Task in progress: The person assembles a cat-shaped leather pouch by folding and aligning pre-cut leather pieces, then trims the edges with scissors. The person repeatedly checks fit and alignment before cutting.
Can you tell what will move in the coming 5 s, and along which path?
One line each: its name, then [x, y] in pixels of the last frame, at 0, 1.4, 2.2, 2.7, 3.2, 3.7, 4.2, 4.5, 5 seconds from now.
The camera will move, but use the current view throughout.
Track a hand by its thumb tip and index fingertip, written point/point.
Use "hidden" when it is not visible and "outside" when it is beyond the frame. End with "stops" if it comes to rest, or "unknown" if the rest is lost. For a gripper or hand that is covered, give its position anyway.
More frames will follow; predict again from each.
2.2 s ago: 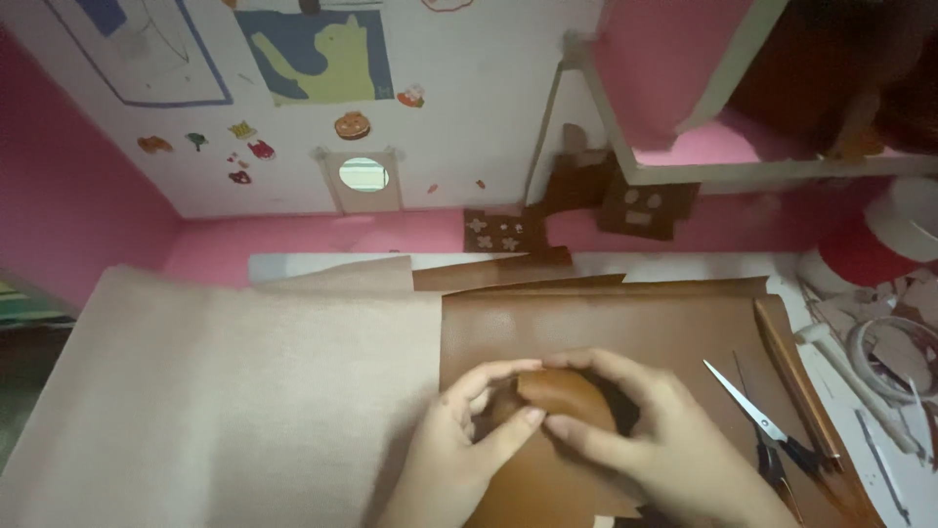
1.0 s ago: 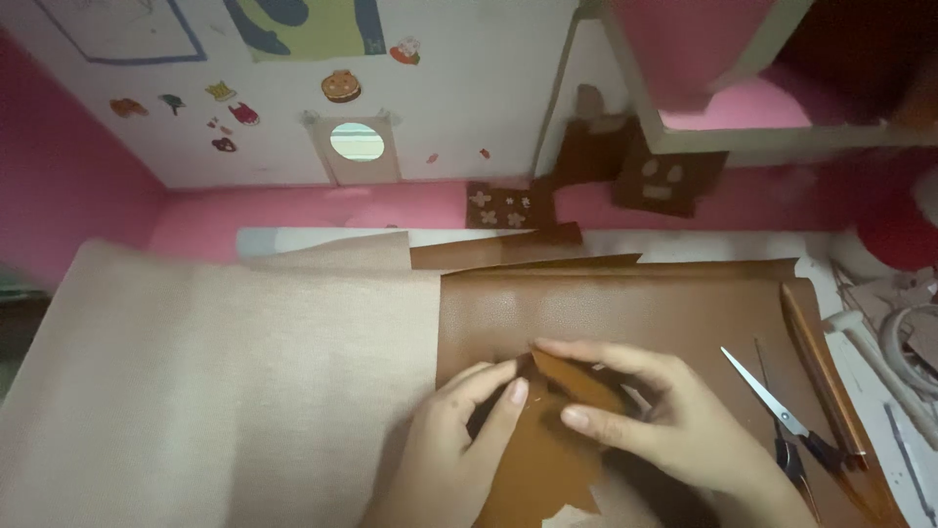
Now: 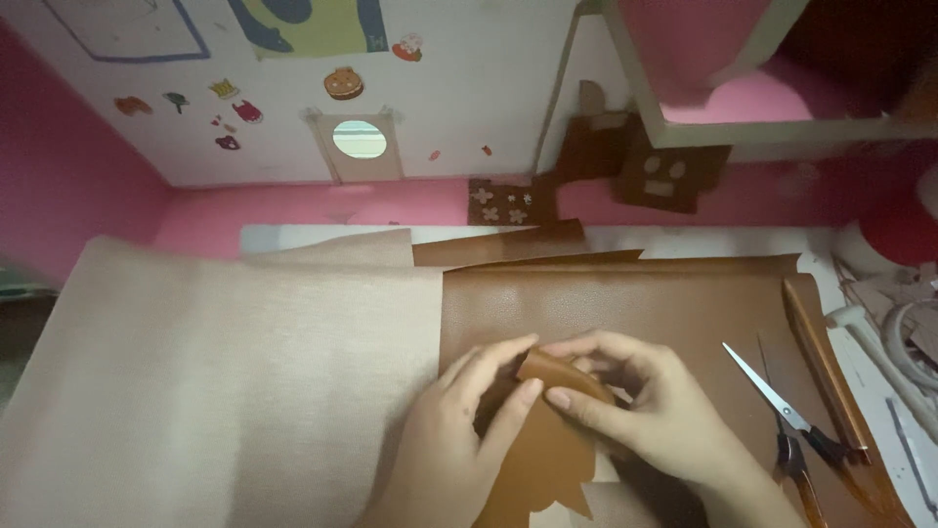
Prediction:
cat-shaped brown leather pouch body with stitching: [539, 458] [536, 462] [540, 457] [550, 458] [539, 453] [537, 460] [534, 463] [543, 467] [556, 437]
small rectangular brown leather piece: [566, 378] [575, 384] [565, 368] [581, 380] [575, 383] [574, 384] [580, 388] [572, 400] [571, 334]
left hand: [528, 390]/[526, 341] [512, 398]/[527, 366] [516, 395]/[528, 362] [534, 407]/[530, 355] [542, 415]/[527, 362] [549, 418]/[537, 377] [540, 406]/[536, 379] [540, 408]/[546, 391] [491, 357]/[495, 333]
right hand: [557, 405]/[544, 364] [581, 422]/[551, 381] [583, 386]/[560, 352] [566, 393]/[564, 387] [565, 400]/[537, 359] [562, 395]/[540, 378] [562, 403]/[552, 396] [555, 419]/[543, 391] [581, 381]/[590, 283]

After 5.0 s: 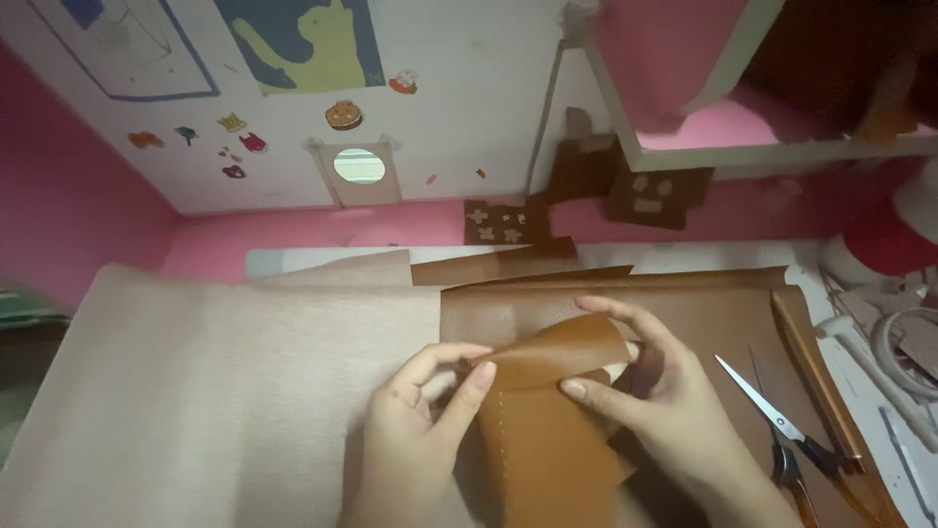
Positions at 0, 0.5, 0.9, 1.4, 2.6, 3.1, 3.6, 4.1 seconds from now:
cat-shaped brown leather pouch body with stitching: [548, 455] [556, 464] [543, 473] [527, 462] [543, 387] [532, 363] [486, 359] [477, 385]
small rectangular brown leather piece: [560, 353] [567, 367] [563, 401] [569, 386] [628, 404] [642, 385] [604, 365] [615, 317]
left hand: [484, 378]/[488, 354] [493, 400]/[496, 377] [512, 414]/[519, 396] [511, 410]/[497, 363] [480, 368]/[477, 346] [450, 364]/[447, 325] [440, 355]/[414, 301] [448, 375]/[405, 296]
right hand: [571, 399]/[577, 304] [600, 403]/[580, 306] [556, 422]/[552, 408] [563, 398]/[568, 413] [594, 400]/[586, 392] [597, 377]/[593, 314] [585, 383]/[579, 360] [614, 346]/[610, 312]

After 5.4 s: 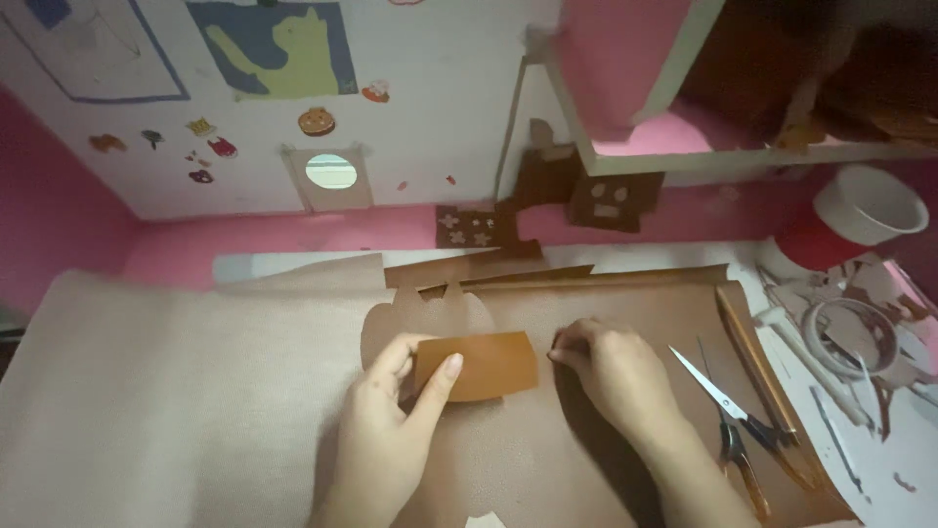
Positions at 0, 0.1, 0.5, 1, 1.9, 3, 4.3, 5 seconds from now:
cat-shaped brown leather pouch body with stitching: [454, 418] [454, 418] [454, 418] [454, 418] [454, 418] [448, 412] [494, 410] [543, 427]
small rectangular brown leather piece: [476, 367] [474, 367] [466, 369] [455, 367] [467, 371] [565, 363] [587, 409] [608, 456]
tiny pale thread scrap: [555, 343] [555, 352] [580, 400] [601, 419] hidden hidden hidden hidden
left hand: [448, 369]/[449, 357] [448, 368]/[450, 357] [442, 372]/[444, 353] [431, 371]/[433, 349] [443, 375]/[445, 353] [403, 360]/[404, 351] [475, 378]/[419, 289] [547, 453]/[535, 404]
right hand: [562, 359]/[564, 350] [560, 359]/[568, 349] [592, 387]/[591, 380] [803, 359]/[820, 329] [782, 346]/[802, 313] [581, 364]/[589, 342] [592, 366]/[618, 372] [634, 388]/[602, 357]

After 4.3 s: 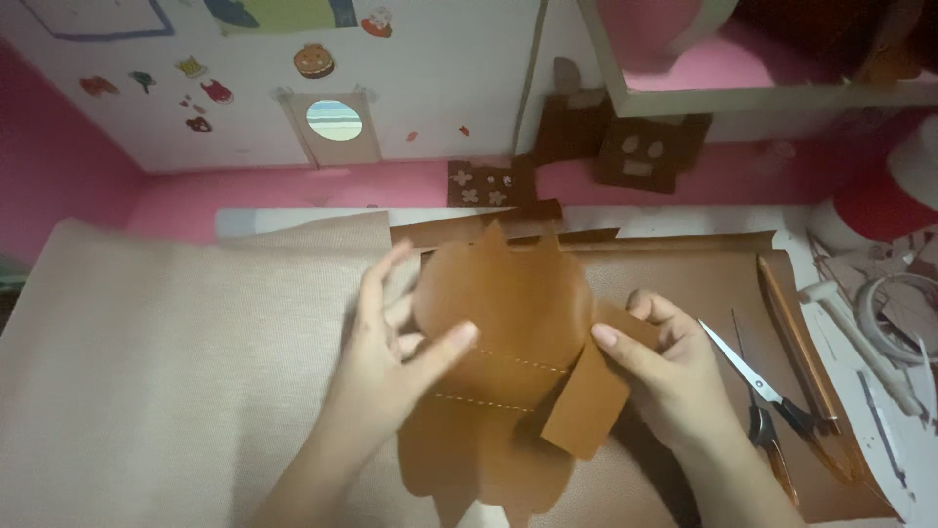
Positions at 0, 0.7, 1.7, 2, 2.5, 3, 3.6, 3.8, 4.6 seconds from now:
cat-shaped brown leather pouch body with stitching: [495, 378] [549, 399] [512, 409] [514, 416] [543, 433] [554, 446] [558, 456] [560, 463] [580, 479]
small rectangular brown leather piece: [599, 381] [620, 433] [603, 379] [608, 385] [583, 363] [586, 354] [597, 374] [608, 386] [634, 424]
left hand: [472, 345]/[415, 245] [549, 429]/[539, 375] [549, 423]/[523, 383] [541, 431]/[514, 380] [542, 408]/[515, 328] [542, 405]/[518, 314] [533, 397]/[519, 324] [538, 403]/[532, 331] [553, 449]/[518, 453]
right hand: [608, 336]/[637, 343] [654, 362]/[621, 325] [631, 385]/[640, 343] [630, 388]/[637, 345] [674, 360]/[687, 318] [590, 396]/[585, 351] [589, 398]/[595, 387] [595, 410]/[604, 400] [616, 439]/[631, 428]

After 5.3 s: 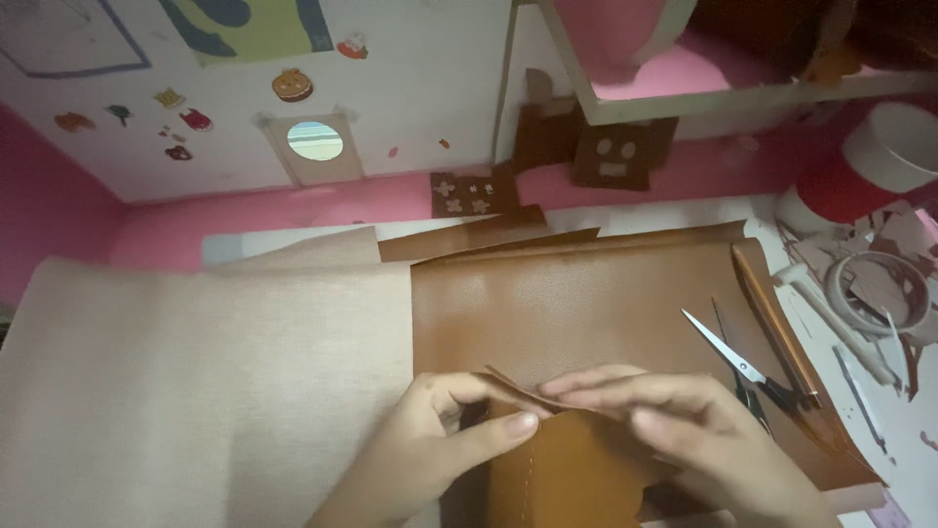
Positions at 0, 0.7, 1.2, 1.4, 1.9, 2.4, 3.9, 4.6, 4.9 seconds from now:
cat-shaped brown leather pouch body with stitching: [572, 472] [568, 480] [569, 481] [570, 473] [577, 492] [595, 514] [564, 437] [543, 426] [528, 406]
small rectangular brown leather piece: [564, 402] [586, 415] [574, 388] [578, 376] [580, 415] [606, 452] [690, 386] [658, 326] [658, 326]
left hand: [528, 428]/[535, 424] [494, 382]/[486, 411] [504, 401]/[517, 411] [507, 402]/[518, 410] [508, 439]/[512, 430] [531, 465]/[535, 446] [543, 456]/[532, 412] [478, 411]/[484, 392] [461, 404]/[471, 383]
right hand: [634, 408]/[569, 414] [616, 456]/[592, 420] [620, 456]/[591, 350] [619, 447]/[602, 353] [634, 444]/[623, 395] [654, 472]/[645, 424] [715, 399]/[706, 364] [657, 334]/[701, 293] [612, 428]/[619, 392]

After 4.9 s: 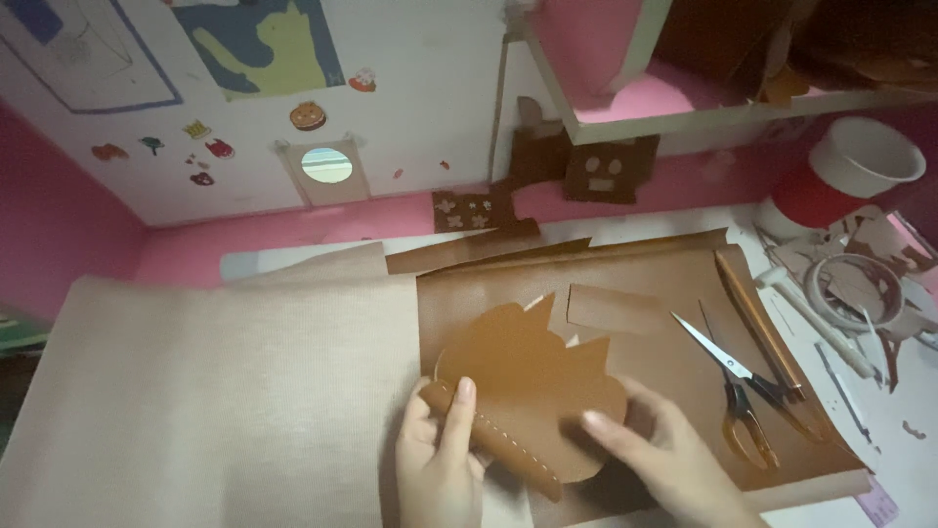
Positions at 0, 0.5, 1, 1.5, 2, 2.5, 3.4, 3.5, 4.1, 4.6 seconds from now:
cat-shaped brown leather pouch body with stitching: [525, 396] [580, 385] [560, 359] [559, 353] [564, 357] [569, 355] [576, 360] [578, 373] [566, 372] [562, 372]
left hand: [463, 392]/[472, 375] [495, 396]/[499, 386] [482, 387]/[475, 377] [474, 388]/[479, 376] [512, 417]/[502, 383] [521, 423]/[515, 397] [489, 403]/[485, 392] [483, 409]/[487, 399] [477, 408]/[482, 400] [474, 404]/[474, 391]
right hand: [603, 414]/[609, 384] [643, 392]/[640, 361] [646, 369]/[638, 367] [624, 401]/[620, 361] [633, 391]/[634, 371] [642, 385]/[642, 371] [662, 383]/[656, 354] [664, 389]/[659, 373] [653, 390]/[650, 384] [650, 391]/[646, 393]

